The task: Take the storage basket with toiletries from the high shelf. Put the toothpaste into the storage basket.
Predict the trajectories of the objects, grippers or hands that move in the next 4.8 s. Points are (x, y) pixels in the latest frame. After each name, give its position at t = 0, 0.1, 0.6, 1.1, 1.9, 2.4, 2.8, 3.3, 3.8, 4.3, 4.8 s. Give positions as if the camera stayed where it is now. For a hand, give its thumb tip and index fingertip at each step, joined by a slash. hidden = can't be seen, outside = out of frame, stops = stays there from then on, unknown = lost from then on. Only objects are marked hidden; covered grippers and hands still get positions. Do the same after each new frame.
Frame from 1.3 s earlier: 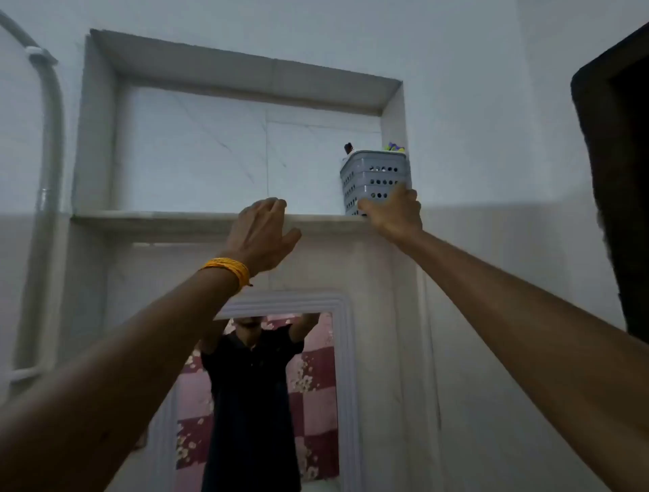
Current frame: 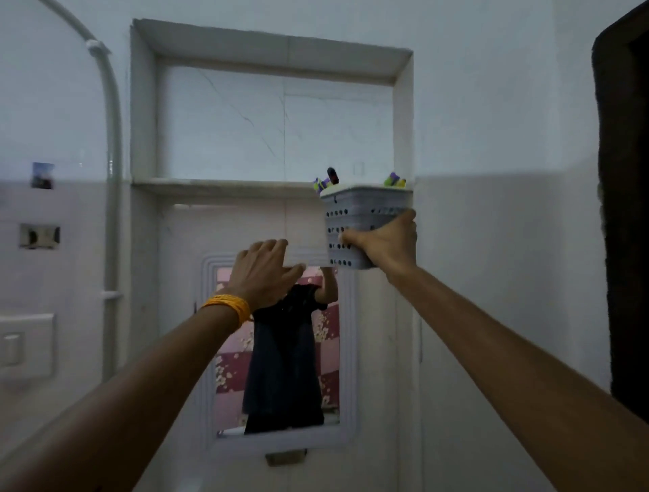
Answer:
gray perforated toiletry basket: (365, 225) (358, 264) (350, 461) outside outside outside outside outside outside outside outside
left hand: (302, 263)/(285, 244) (299, 293)/(287, 275) outside/(233, 452) outside outside outside outside outside outside outside outside
right hand: (344, 233)/(391, 214) (336, 273)/(386, 251) (317, 489)/(378, 446) outside outside outside outside outside outside outside outside

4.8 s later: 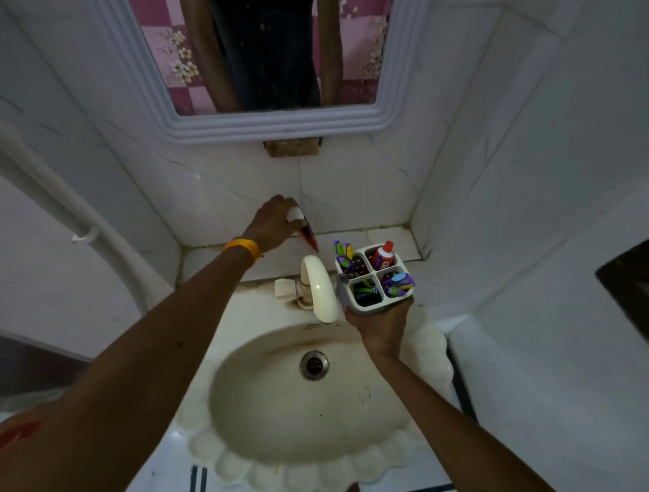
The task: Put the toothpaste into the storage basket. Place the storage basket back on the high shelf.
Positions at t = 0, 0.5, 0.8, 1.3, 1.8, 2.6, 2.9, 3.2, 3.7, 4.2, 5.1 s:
gray perforated toiletry basket: (374, 282) (374, 281) (381, 287) (377, 282) (377, 279) (377, 275) (380, 262) (414, 192) hidden hidden hidden
red toothpaste tube with red cap: (383, 258) (383, 256) (388, 258) (382, 251) (377, 248) (377, 247) (387, 227) (437, 116) hidden hidden hidden
purple and red toothpaste tube with white cap: (305, 229) (339, 232) (371, 272) (365, 281) (364, 282) (364, 281) (373, 258) (414, 167) hidden hidden hidden
left hand: (302, 221)/(295, 212) (343, 191)/(320, 198) (391, 238)/(360, 240) (381, 252)/(350, 252) (373, 250)/(346, 247) (356, 246)/(347, 246) (325, 221)/(313, 212) (294, 93)/(273, 88) unknown
right hand: (343, 314)/(389, 285) (338, 306)/(389, 279) (340, 299)/(388, 274) (337, 298)/(387, 273) (335, 297)/(389, 272) (339, 299)/(391, 278) (343, 287)/(398, 261) (374, 222)/(438, 181) unknown

